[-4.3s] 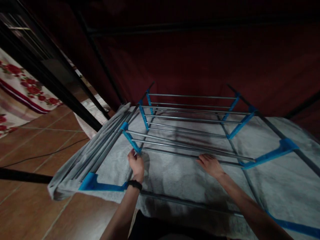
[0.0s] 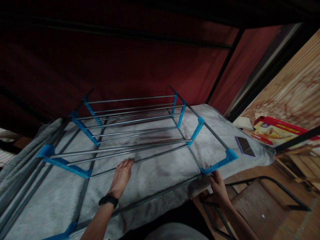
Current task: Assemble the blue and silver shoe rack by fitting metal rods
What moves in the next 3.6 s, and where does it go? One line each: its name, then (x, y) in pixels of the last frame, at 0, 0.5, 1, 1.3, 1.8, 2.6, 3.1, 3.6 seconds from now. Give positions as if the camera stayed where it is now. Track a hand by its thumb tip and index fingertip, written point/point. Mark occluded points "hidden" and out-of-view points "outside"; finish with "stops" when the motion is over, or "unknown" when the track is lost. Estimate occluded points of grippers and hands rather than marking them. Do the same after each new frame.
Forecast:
blue and silver shoe rack: (140, 145) (139, 148) (140, 149) (139, 149) (139, 151) (138, 150) (139, 147) (149, 146)
left hand: (128, 168)/(135, 162) (177, 189)/(179, 185) (178, 188)/(182, 188) (177, 189)/(181, 188) (177, 188)/(181, 187) (176, 190)/(182, 185) (135, 168)/(137, 162) (86, 182)/(81, 176)
right hand: (208, 176)/(208, 169) (206, 175)/(202, 171) (206, 172)/(204, 175) (206, 171)/(204, 175) (205, 172)/(203, 176) (204, 173)/(201, 173) (198, 181)/(194, 179) (187, 158)/(193, 151)

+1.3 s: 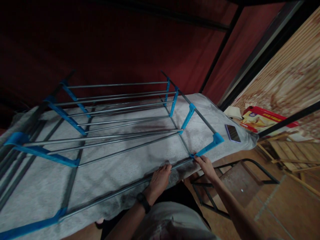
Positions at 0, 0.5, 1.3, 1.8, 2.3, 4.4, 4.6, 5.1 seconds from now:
blue and silver shoe rack: (130, 138) (130, 139) (129, 138) (128, 136) (138, 136) stops
left hand: (168, 173)/(172, 172) (168, 172)/(172, 171) (167, 174)/(173, 170) (126, 156)/(128, 150) (75, 171)/(68, 166) unknown
right hand: (195, 156)/(193, 159) (194, 156)/(193, 160) (193, 158)/(191, 158) (187, 165)/(184, 163) (179, 145)/(184, 139) (120, 157)/(112, 158) (123, 157)/(114, 158) (122, 158)/(115, 158)

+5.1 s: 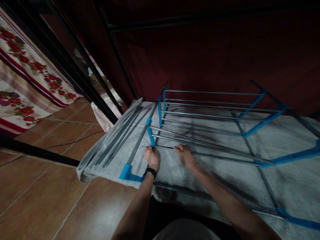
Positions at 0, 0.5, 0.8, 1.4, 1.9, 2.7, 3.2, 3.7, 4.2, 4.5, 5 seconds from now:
left hand: (154, 149)/(155, 150) (154, 149)/(155, 150) (155, 149)/(155, 150) (197, 158)/(203, 154) (242, 157)/(250, 156) (251, 149)/(260, 146) (253, 149)/(258, 146) (253, 150)/(257, 146) (237, 161)/(242, 155) (230, 159)/(238, 152) (267, 158)/(275, 150)
right hand: (179, 153)/(173, 150) (179, 152)/(173, 152) (178, 152)/(173, 149) (258, 173)/(259, 166) (277, 160)/(280, 152) (283, 157)/(279, 154) (284, 157)/(280, 158) (284, 157)/(280, 158) (281, 158)/(278, 158) (283, 158)/(278, 157) (282, 154)/(284, 152)

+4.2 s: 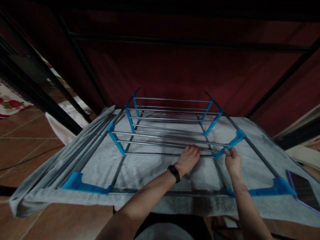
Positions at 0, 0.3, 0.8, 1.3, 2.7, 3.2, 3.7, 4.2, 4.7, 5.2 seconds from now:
blue and silver shoe rack: (169, 142) (168, 142) (168, 140) (169, 140) (165, 137) (165, 137) (166, 137) (168, 142) stops
left hand: (197, 157)/(200, 152) (192, 156)/(198, 149) (213, 150)/(218, 143) (213, 145)/(216, 144) (218, 138)/(221, 136) (217, 138)/(221, 137) (218, 139)/(220, 137) (171, 157)/(180, 151) (143, 158)/(148, 151) (125, 149)/(124, 152)
right hand: (225, 150)/(225, 150) (226, 149)/(225, 149) (225, 146)/(227, 145) (226, 146)/(226, 143) (224, 143)/(223, 142) (223, 145)/(222, 142) (223, 146)/(223, 144) (222, 145)/(223, 144) (217, 157)/(227, 151) (219, 158)/(225, 154)

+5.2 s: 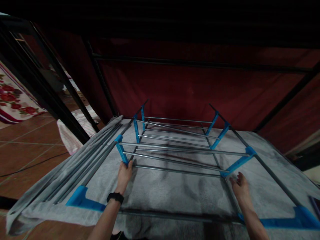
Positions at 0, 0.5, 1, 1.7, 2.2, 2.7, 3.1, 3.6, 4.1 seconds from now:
left hand: (130, 161)/(129, 164) (130, 164)/(129, 170) (130, 164)/(130, 169) (129, 165)/(128, 171) (130, 165)/(127, 171) (130, 169)/(128, 169) (132, 174)/(122, 167) (154, 175)/(157, 170) (195, 178)/(200, 177)
right hand: (229, 177)/(236, 172) (227, 170)/(227, 169) (226, 171)/(227, 172) (227, 174)/(228, 173) (227, 176)/(228, 174) (225, 188)/(230, 179) (208, 191)/(204, 181) (229, 187)/(232, 180) (227, 184)/(225, 175)

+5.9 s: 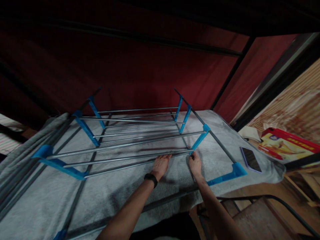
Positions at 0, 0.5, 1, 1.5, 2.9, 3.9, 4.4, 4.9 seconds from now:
blue and silver shoe rack: (140, 147) (147, 147) (147, 148) (143, 151) (146, 150) (146, 149) (147, 149) (144, 149)
left hand: (165, 162)/(172, 156) (170, 162)/(173, 159) (154, 171)/(159, 163) (86, 190)/(78, 183) (88, 185)/(91, 185) (90, 184)/(92, 182) (91, 183)/(92, 183) (95, 183)/(87, 181)
right hand: (191, 158)/(190, 152) (190, 160)/(191, 156) (190, 164)/(193, 156) (140, 177)/(134, 171) (133, 170)/(127, 170) (133, 171)/(127, 170) (132, 171)/(126, 170) (141, 182)/(129, 181)

